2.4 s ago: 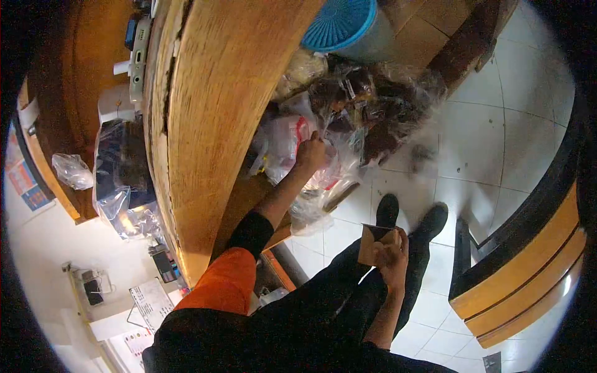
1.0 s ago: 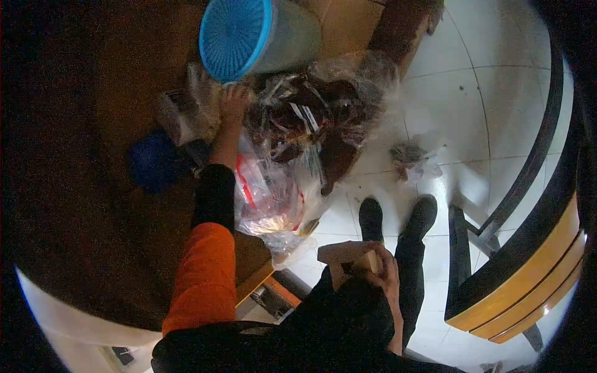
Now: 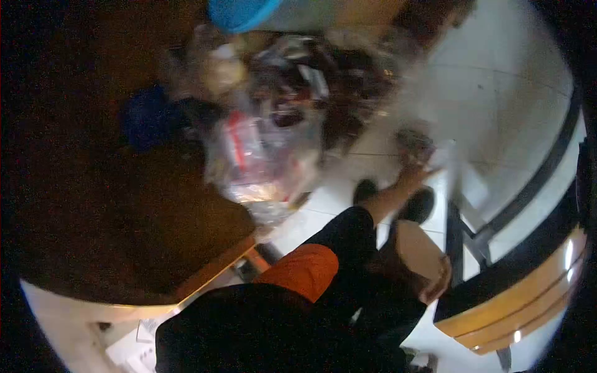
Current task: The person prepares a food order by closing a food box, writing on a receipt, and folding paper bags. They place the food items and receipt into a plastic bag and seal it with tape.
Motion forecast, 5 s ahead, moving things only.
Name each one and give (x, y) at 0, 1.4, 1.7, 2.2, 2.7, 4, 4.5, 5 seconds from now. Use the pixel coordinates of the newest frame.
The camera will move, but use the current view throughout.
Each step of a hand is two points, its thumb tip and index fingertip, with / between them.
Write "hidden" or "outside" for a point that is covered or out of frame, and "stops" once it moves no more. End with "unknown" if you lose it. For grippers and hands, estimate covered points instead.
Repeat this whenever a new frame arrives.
brown kraft food box: (412, 256) (342, 353) outside outside outside outside outside outside
left hand: (428, 170)/(441, 159) outside unknown
right hand: (428, 278)/(447, 268) (338, 362)/(352, 354) outside outside outside outside outside outside

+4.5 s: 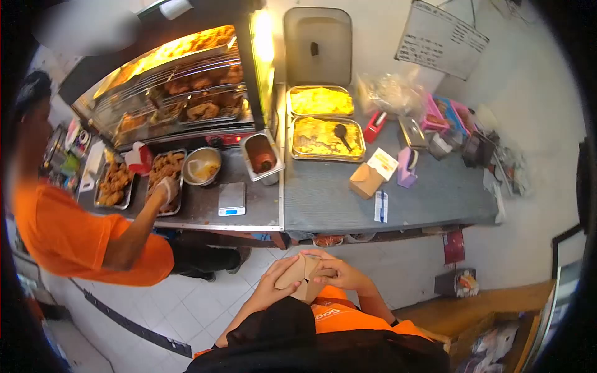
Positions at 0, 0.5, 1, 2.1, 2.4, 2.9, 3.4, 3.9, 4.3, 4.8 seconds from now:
brown kraft food box: (303, 278) (321, 208) (321, 197) (318, 197) (319, 199) (322, 201) stops
left hand: (300, 284)/(297, 256) (319, 216)/(313, 195) (318, 203)/(308, 183) (318, 204)/(316, 183) (318, 204)/(317, 183) (317, 202)/(320, 182) (318, 204)/(324, 186) (320, 186)/(322, 184) stops
right hand: (316, 281)/(314, 279) (333, 207)/(334, 200) (321, 197)/(322, 194) (319, 200)/(326, 192) (319, 199)/(327, 192) (323, 199)/(322, 189) (321, 200)/(322, 194) stops

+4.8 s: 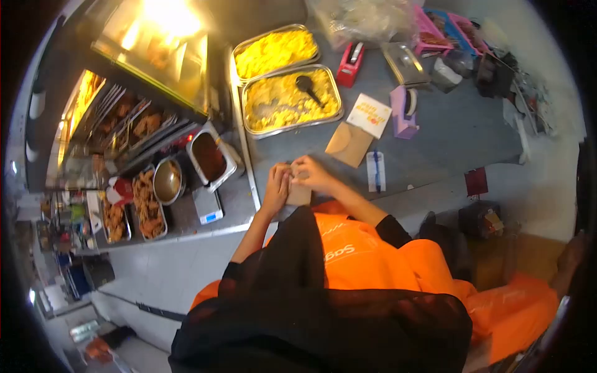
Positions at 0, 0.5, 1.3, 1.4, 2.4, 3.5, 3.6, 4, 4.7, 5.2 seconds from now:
brown kraft food box: (298, 188) (294, 184) (298, 183) (299, 182) (300, 180) (289, 159) stops
white food box with orange print: (369, 115) (369, 115) (369, 115) (369, 115) (369, 115) (366, 114) (365, 115) (368, 103) (353, 147) (354, 146)
paper receipt: (376, 172) (376, 172) (376, 172) (376, 172) (375, 163) (324, 165) (321, 161) (309, 153) (350, 144) (350, 143)
left hand: (288, 175)/(290, 169) (291, 190)/(287, 164) (292, 190)/(286, 161) (292, 190)/(286, 161) (312, 203)/(299, 170) (321, 150)/(326, 153) (318, 150)/(323, 149) (305, 149)/(304, 143) (342, 147)/(347, 131) (351, 156)/(347, 135)
right hand: (293, 183)/(296, 176) (294, 186)/(297, 178) (294, 183)/(297, 177) (294, 183)/(297, 177) (360, 190)/(361, 180) (363, 139)/(365, 112) (370, 139)/(364, 102) (372, 129)/(366, 89) (414, 122)/(410, 126) (375, 138)/(374, 142)

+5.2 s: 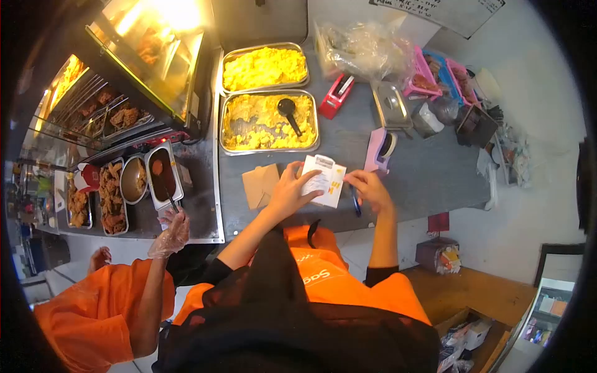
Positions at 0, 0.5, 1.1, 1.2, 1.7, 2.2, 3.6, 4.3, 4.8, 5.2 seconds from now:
white food box with orange print: (324, 181) (324, 182) (324, 183) (324, 183) (322, 186) (321, 185) (478, 241) (468, 163) stops
paper receipt: (320, 177) (320, 180) (319, 179) (320, 180) (317, 185) (316, 185) (484, 241) (471, 160) stops
purple tape dispenser: (380, 152) (380, 152) (378, 156) (380, 159) (380, 160) (367, 157) stops
left hand: (320, 193)/(319, 172) (321, 196)/(318, 174) (318, 196)/(317, 170) (318, 196)/(317, 168) (316, 198)/(315, 166) (315, 199)/(311, 163) (454, 230)/(440, 221) (462, 157)/(449, 159) (492, 150)/(493, 135) (508, 204)/(511, 193)
right hand: (346, 180)/(344, 182) (384, 166)/(385, 168) (373, 173)/(368, 175) (371, 172)/(367, 175) (357, 175)/(354, 177) (311, 182)/(329, 172) (480, 237)/(462, 222) (482, 166)/(464, 166) (501, 194)/(500, 193) (500, 195)/(499, 192)

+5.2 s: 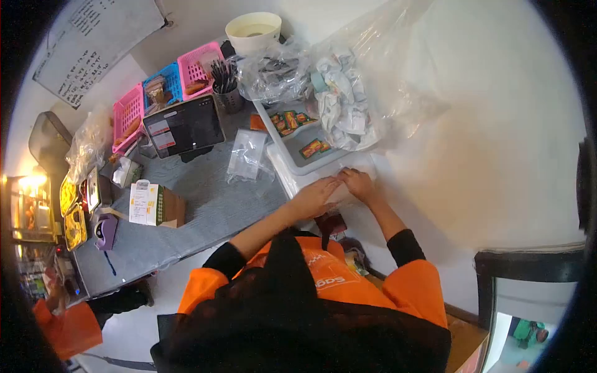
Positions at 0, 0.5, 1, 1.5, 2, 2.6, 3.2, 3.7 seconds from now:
clear plastic carrier bag: (328, 185) (405, 196) (368, 201) (252, 203) (123, 199) (122, 256) (120, 215) (110, 233)
small folded plastic glove: hidden hidden hidden hidden hidden (133, 170) (111, 172) (62, 168)
left hand: (334, 205)/(336, 179) (341, 201)/(341, 174) (296, 190)/(312, 184) (240, 196)/(241, 202) (84, 234)/(77, 239) (104, 252)/(103, 251) (112, 181)/(105, 173) (96, 215)/(101, 217)
right hand: (342, 180)/(339, 176) (483, 166)/(471, 159) (444, 190)/(447, 176) (299, 190)/(301, 186) (159, 130)/(166, 154) (133, 170)/(132, 164) (114, 162)/(115, 159) (67, 179)/(67, 173)

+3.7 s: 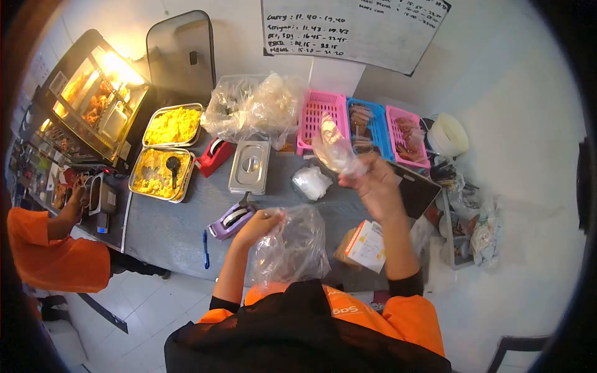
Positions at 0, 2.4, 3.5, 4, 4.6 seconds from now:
brown kraft food box: (345, 248) (345, 248) (354, 260) hidden hidden
white food box with orange print: (368, 246) (368, 246) (370, 247) (289, 246) (285, 258)
paper receipt: (370, 246) (370, 246) (371, 245) (285, 245) (282, 258)
clear plastic carrier bag: (291, 247) (280, 260) (278, 249) stops
left hand: (285, 217)/(282, 220) (266, 278)/(266, 254) (364, 240)/(349, 230) (277, 252)/(262, 251) (276, 276)/(256, 271)
right hand: (347, 177)/(346, 167) (298, 246)/(298, 242) (396, 244)/(374, 236) (290, 222)/(285, 232) (289, 228)/(288, 222)

